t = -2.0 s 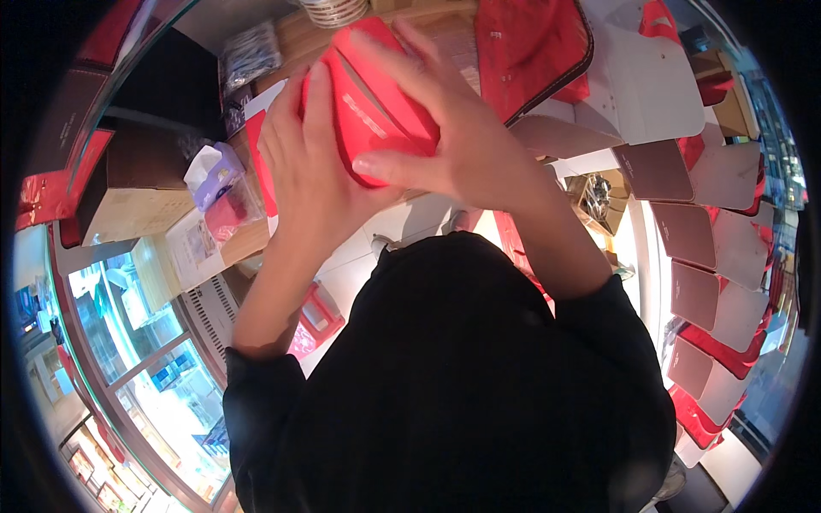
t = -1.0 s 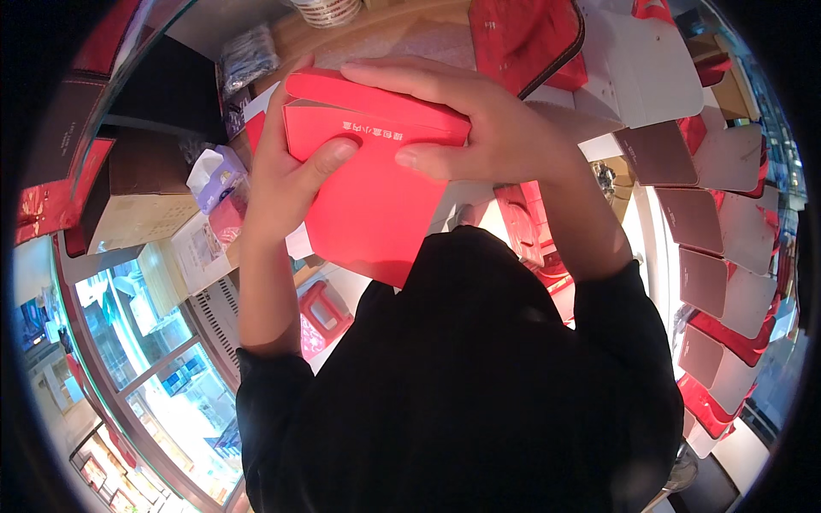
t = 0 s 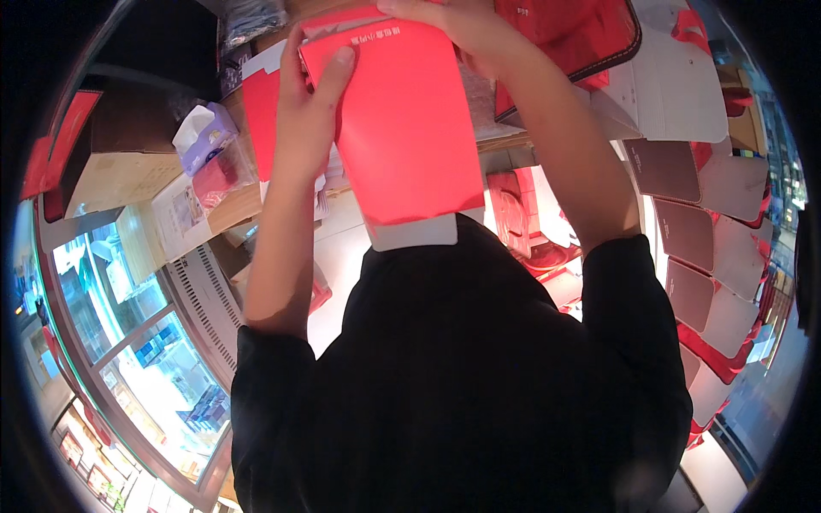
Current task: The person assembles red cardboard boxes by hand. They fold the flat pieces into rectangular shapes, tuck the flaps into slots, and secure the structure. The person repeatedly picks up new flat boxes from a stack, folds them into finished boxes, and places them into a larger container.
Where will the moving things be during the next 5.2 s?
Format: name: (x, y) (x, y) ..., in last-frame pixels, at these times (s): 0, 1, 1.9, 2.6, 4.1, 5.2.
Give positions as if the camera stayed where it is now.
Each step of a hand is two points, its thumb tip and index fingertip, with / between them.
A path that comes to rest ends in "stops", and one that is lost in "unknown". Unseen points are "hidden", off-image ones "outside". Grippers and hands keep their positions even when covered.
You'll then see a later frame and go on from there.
small red cardboard box with patterned front: (400, 128) (403, 151) (388, 175) (363, 116) (384, 152) (383, 172)
left hand: (347, 49)/(300, 30) (362, 85)/(329, 60) (340, 178)/(321, 154) (335, 153)/(317, 123) (355, 143)/(307, 90) (357, 147)/(298, 87)
right hand: outside/(373, 6) (397, 57)/(381, 52) (489, 91)/(449, 82) (398, 146)/(423, 62) (484, 41)/(467, 0) (397, 103)/(378, 84)

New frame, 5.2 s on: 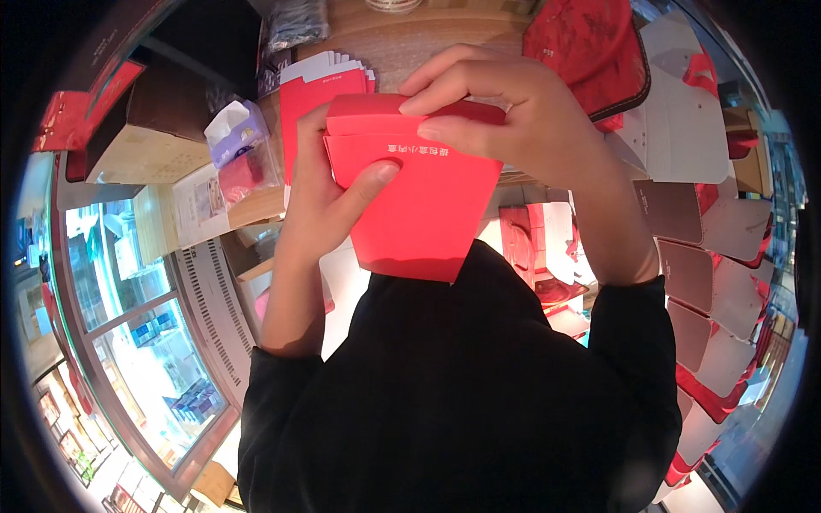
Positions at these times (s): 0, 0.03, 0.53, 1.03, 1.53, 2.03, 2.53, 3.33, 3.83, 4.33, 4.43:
small red cardboard box with patterned front: (413, 189) (413, 189) (412, 189) (411, 180) (405, 179) (409, 177) (404, 176) (378, 123) (402, 81) (439, 103) (430, 118)
left hand: (392, 164)/(345, 102) (393, 164)/(346, 102) (387, 164)/(308, 84) (375, 157)/(314, 85) (371, 147)/(323, 92) (355, 148)/(328, 98) (353, 148)/(340, 107) (274, 112)/(274, 88) (321, 134)/(326, 120) (377, 190)/(351, 161) (348, 184)/(310, 137)
right hand: (434, 130)/(420, 111) (436, 130)/(419, 113) (457, 132)/(414, 120) (462, 159)/(421, 109) (443, 161)/(429, 106) (460, 145)/(442, 103) (456, 140)/(437, 114) (460, 118)/(481, 33) (501, 109)/(472, 91) (476, 90)/(521, 58) (464, 103)/(508, 53)

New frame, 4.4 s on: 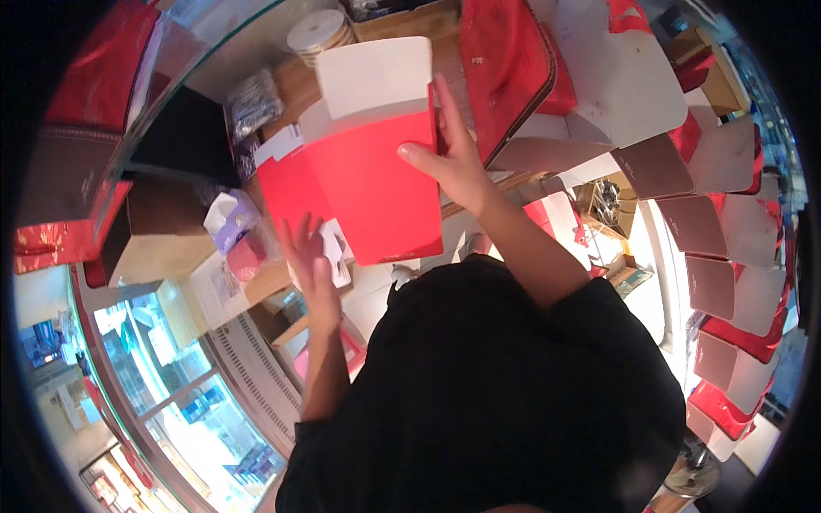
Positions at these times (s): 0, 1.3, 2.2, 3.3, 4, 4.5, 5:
small red cardboard box with patterned front: (378, 173) (380, 254) (389, 256) (388, 261) (387, 256) (387, 254) (395, 260)
left hand: (325, 252)/(289, 215) (345, 237)/(322, 183) (329, 219)/(344, 207) (309, 221)/(329, 219) (330, 211)/(336, 195) (319, 203)/(323, 170) (354, 208)/(355, 191)
right hand: (400, 152)/(433, 83) (417, 160)/(387, 133) (398, 199)/(404, 192) (399, 194)/(406, 166) (390, 185)/(378, 178) (382, 192)/(362, 167) (391, 188)/(369, 174)

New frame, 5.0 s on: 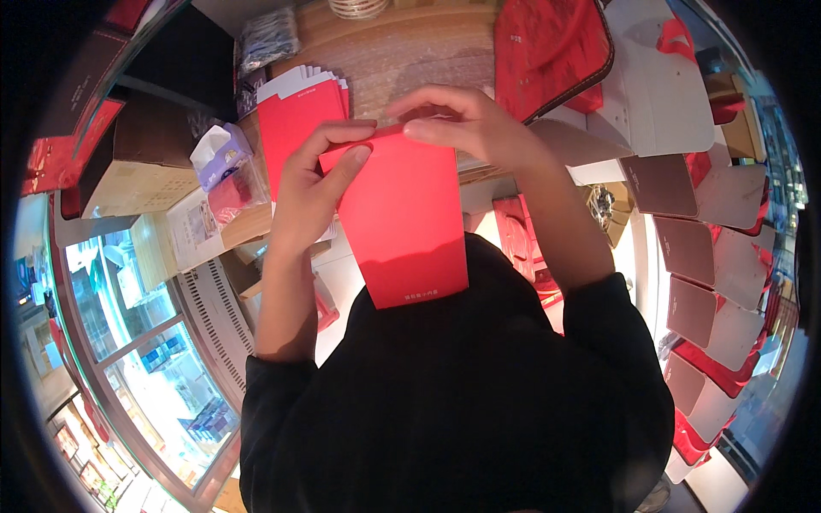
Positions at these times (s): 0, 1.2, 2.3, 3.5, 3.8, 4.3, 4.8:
small red cardboard box with patterned front: (400, 215) (376, 182) (381, 129) (376, 170) (391, 165) (401, 162) (352, 79)
left hand: (367, 151)/(370, 134) (352, 119)/(340, 69) (397, 195)/(358, 85) (346, 117)/(327, 70) (340, 121)/(325, 92) (348, 127)/(341, 96) (378, 130)/(367, 95)
right hand: (410, 138)/(388, 120) (403, 145)/(369, 75) (403, 88)/(401, 36) (426, 139)/(400, 77) (433, 121)/(414, 84) (444, 118)/(421, 85) (457, 94)/(450, 63)

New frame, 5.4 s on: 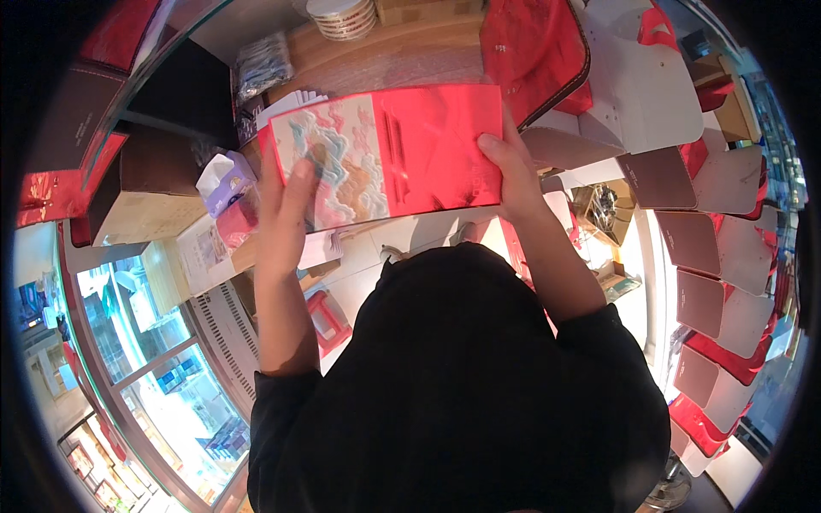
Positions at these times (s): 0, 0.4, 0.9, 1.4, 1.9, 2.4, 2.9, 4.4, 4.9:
small red cardboard box with patterned front: (387, 154) (444, 164) (620, 107) (613, 53) (616, 46) (550, 102) (546, 117) (529, 107) (524, 98)
large red and brown gift carrier with handles: (575, 90) (575, 90) (575, 90) (557, 99) (566, 97) (562, 73) (559, 73) (558, 65) (527, 57)
left hand: (303, 160)/(280, 127) (334, 182)/(334, 136) (628, 120)/(597, 45) (539, 63)/(555, 51) (509, 60)/(522, 49) (502, 60)/(514, 52) (500, 59)/(511, 52) (504, 58)/(515, 50) (572, 166)/(594, 143)
right hand: (481, 135)/(481, 87) (559, 169)/(560, 94) (590, 172)/(665, 129) (642, 68)/(648, 22) (619, 62)/(601, 12) (562, 114)/(545, 74) (565, 127)/(549, 91) (550, 126)/(533, 87) (536, 127)/(519, 90)

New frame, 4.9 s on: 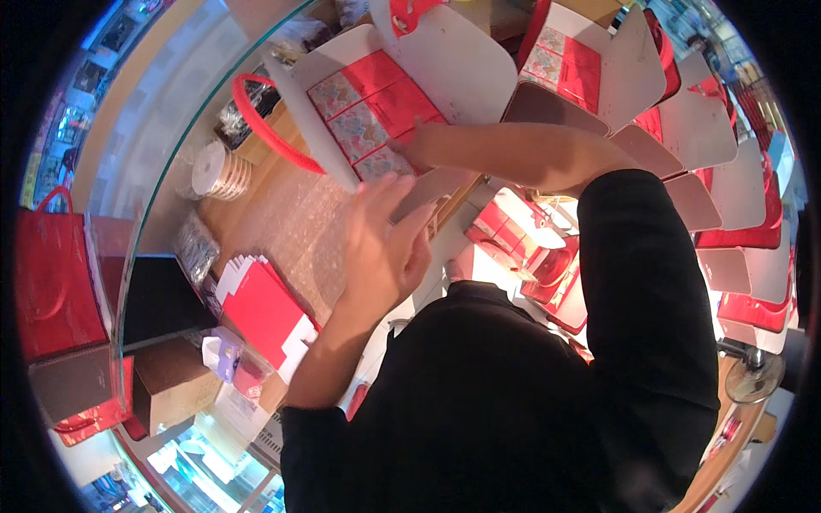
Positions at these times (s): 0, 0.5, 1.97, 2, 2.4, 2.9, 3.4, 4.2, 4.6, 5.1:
small red cardboard box with patterned front: (391, 156) (383, 181) hidden hidden hidden hidden hidden hidden hidden hidden
large red and brown gift carrier with handles: (378, 109) (382, 116) (421, 119) stops
large red and brown gift carrier with handles: hidden hidden (595, 308) (594, 308) (587, 302) (629, 318) (618, 370) (583, 330) (412, 308) (321, 264)
left hand: (416, 236)/(414, 207) (289, 138)/(249, 124) (395, 379)/(387, 374) (395, 374)/(386, 369) (399, 380)/(391, 375) (419, 381)/(412, 375) (491, 362)/(493, 352) (488, 364)/(489, 336) (387, 347)/(384, 327) (349, 348)/(364, 340)
right hand: (416, 175)/(382, 152) (366, 179)/(351, 161) (591, 342)/(599, 342) (592, 342)/(600, 342) (587, 342)/(586, 343) (648, 348)/(647, 348) (695, 386)/(692, 384) (730, 405)/(736, 372) (645, 275)/(635, 255) (466, 212)/(470, 167)

